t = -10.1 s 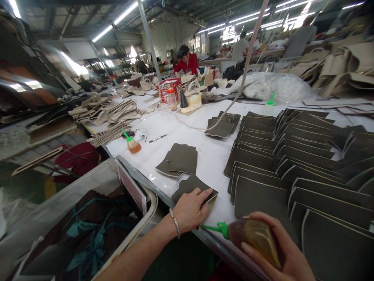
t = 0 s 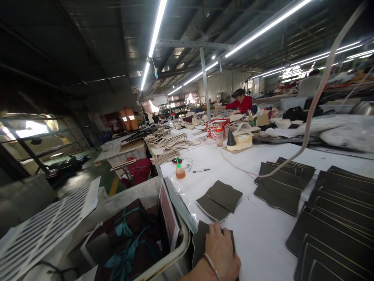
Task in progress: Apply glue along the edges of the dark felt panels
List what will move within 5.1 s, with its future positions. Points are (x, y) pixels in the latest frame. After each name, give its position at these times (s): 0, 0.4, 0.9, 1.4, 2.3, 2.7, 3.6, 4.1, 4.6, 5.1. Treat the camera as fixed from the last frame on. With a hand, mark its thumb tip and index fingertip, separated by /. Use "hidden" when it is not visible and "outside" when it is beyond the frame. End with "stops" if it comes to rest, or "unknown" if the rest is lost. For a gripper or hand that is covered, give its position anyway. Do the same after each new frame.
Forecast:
glue bottle with green nozzle: hidden hidden hidden hidden outside (303, 280) outside outside outside outside
dark felt panel: (212, 244) (207, 240) (224, 241) (227, 247) (224, 243) stops
left hand: (239, 260)/(231, 236) (224, 258)/(227, 242) (234, 249)/(240, 242) (237, 256)/(250, 261) (238, 256)/(251, 250) (238, 258)/(251, 251) (237, 257)/(247, 246) stops

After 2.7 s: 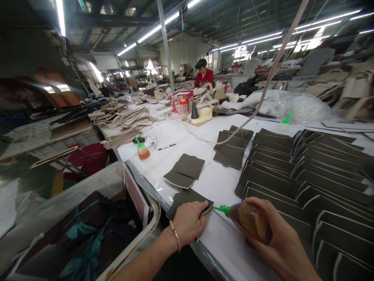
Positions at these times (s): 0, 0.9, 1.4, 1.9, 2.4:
glue bottle with green nozzle: (248, 219) (248, 232) (249, 233) (253, 228) (251, 239)
right hand: (244, 222)/(245, 204) (240, 229)/(244, 209) (241, 236)/(244, 216) (244, 233)/(247, 212) (244, 238)/(245, 216)

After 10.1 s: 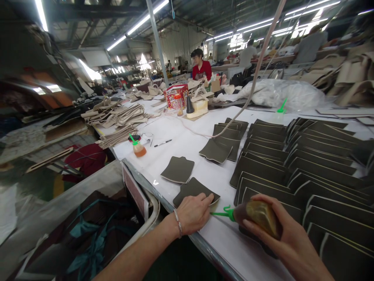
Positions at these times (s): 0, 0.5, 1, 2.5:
glue bottle with green nozzle: (256, 218) (253, 231) (251, 237) (253, 236)
right hand: (248, 217)/(254, 199) (246, 226)/(251, 208) (245, 233)/(248, 212) (247, 235)/(250, 214)

